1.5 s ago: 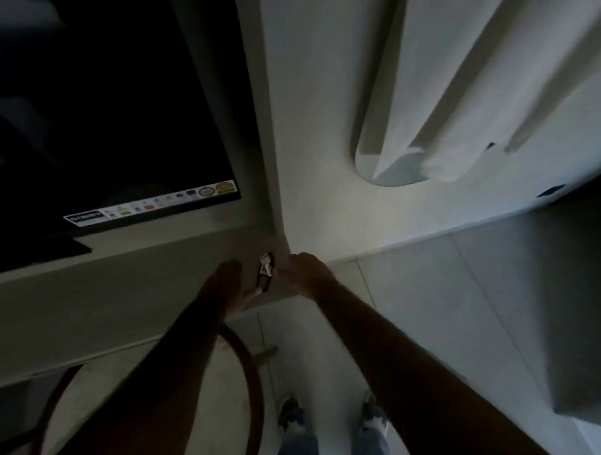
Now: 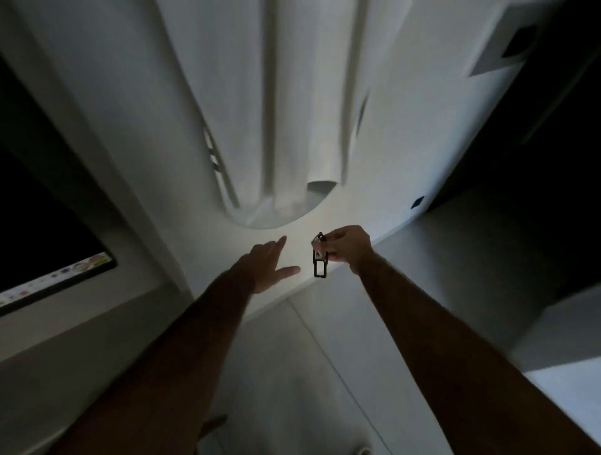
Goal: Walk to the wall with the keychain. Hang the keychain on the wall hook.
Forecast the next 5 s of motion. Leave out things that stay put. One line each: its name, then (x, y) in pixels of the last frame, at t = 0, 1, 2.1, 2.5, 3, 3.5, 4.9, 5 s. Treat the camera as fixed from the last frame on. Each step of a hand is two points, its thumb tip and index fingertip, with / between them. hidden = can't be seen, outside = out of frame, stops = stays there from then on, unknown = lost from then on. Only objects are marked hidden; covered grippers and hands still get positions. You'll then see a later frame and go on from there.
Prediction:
keychain with keys and black tag: (320, 254) outside outside outside outside outside outside outside
left hand: (299, 268)/(281, 235) outside outside outside outside outside outside outside
right hand: (313, 251)/(322, 249) outside outside outside outside outside outside outside

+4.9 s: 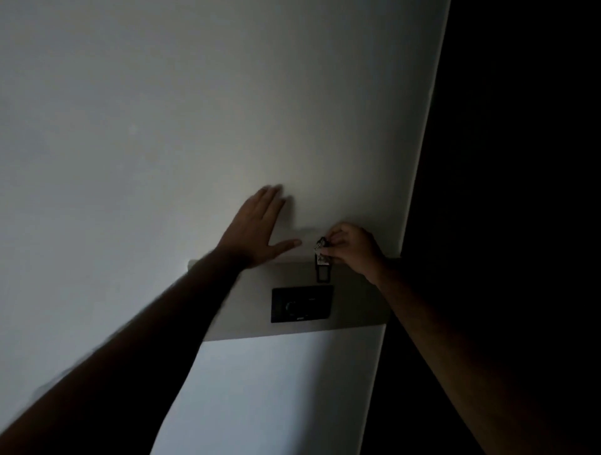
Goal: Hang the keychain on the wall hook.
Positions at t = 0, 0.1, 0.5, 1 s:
keychain with keys and black tag: (323, 260) (322, 263) (318, 274) (314, 279)
right hand: (321, 254)/(326, 242) (320, 259)/(322, 246) (319, 273)/(317, 260) (315, 279)/(314, 267)

